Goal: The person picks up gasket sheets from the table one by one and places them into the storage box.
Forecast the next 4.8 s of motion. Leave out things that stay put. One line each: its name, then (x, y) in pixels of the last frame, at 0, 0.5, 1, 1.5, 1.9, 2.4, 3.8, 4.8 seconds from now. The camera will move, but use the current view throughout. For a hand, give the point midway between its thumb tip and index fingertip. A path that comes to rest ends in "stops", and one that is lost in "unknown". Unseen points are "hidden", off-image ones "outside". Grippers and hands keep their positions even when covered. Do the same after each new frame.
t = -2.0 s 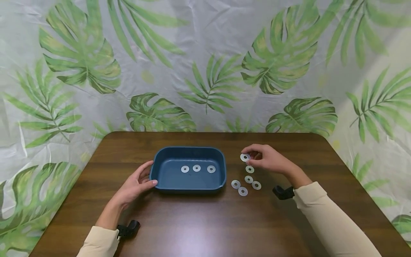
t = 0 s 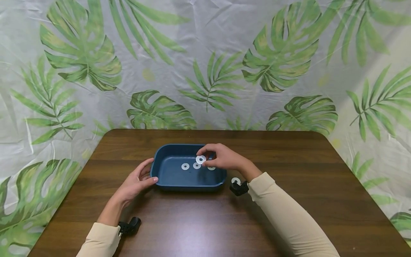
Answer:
silver ring gasket: (201, 159) (201, 176) stops
right hand: (203, 160) (206, 158) (227, 162) (255, 166) (259, 173) (260, 177) (257, 180) (258, 181)

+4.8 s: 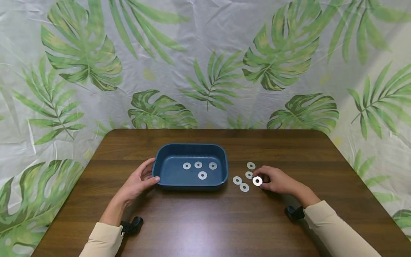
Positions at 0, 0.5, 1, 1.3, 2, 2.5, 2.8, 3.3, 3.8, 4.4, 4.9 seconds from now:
silver ring gasket: (258, 181) (256, 175) (250, 165) (244, 160) (225, 147) (198, 154) (190, 160) (188, 161) (189, 177) stops
right hand: (259, 180) (258, 174) (252, 165) (247, 160) (227, 148) (201, 154) (193, 160) (190, 162) (190, 160) (221, 146) (241, 152)

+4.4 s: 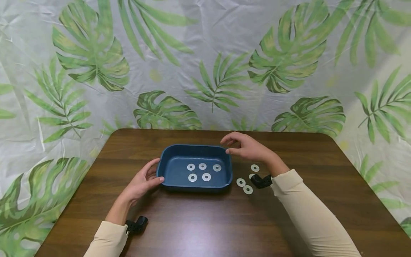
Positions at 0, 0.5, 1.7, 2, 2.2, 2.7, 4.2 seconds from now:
right hand: (226, 148) (245, 154) (258, 161) (257, 164) (257, 164) (256, 167) (255, 167)

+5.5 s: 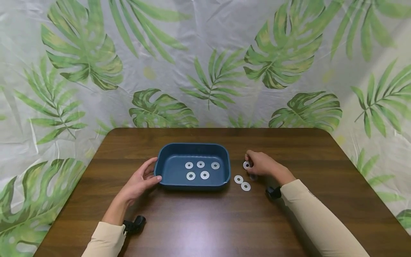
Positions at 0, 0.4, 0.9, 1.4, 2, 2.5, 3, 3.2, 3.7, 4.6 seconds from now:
silver ring gasket: (247, 165) (248, 166) (248, 166) (243, 158) (232, 155) (222, 161) (219, 163) (218, 177) stops
right hand: (250, 165) (250, 166) (249, 166) (245, 159) (233, 157) (223, 162) (220, 165) (223, 163) (244, 162) (259, 173)

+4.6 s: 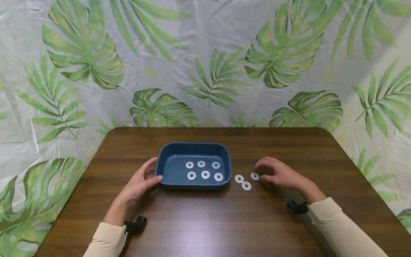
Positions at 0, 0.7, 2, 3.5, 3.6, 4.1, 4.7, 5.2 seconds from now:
silver ring gasket: (255, 176) (255, 176) (255, 175) (254, 163) (252, 158) (234, 146) (203, 142) (181, 149)
right hand: (260, 172) (257, 173) (257, 175) (255, 163) (254, 158) (236, 146) (205, 143) (184, 149)

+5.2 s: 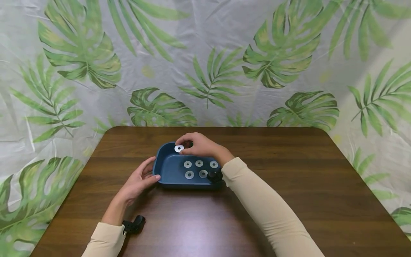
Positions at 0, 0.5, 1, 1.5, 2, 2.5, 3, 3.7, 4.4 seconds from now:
silver ring gasket: (179, 148) (175, 149) (178, 163) stops
right hand: (182, 149) (177, 149) (185, 140) (201, 138) (223, 144) (243, 164) (247, 179) (246, 184) (246, 183)

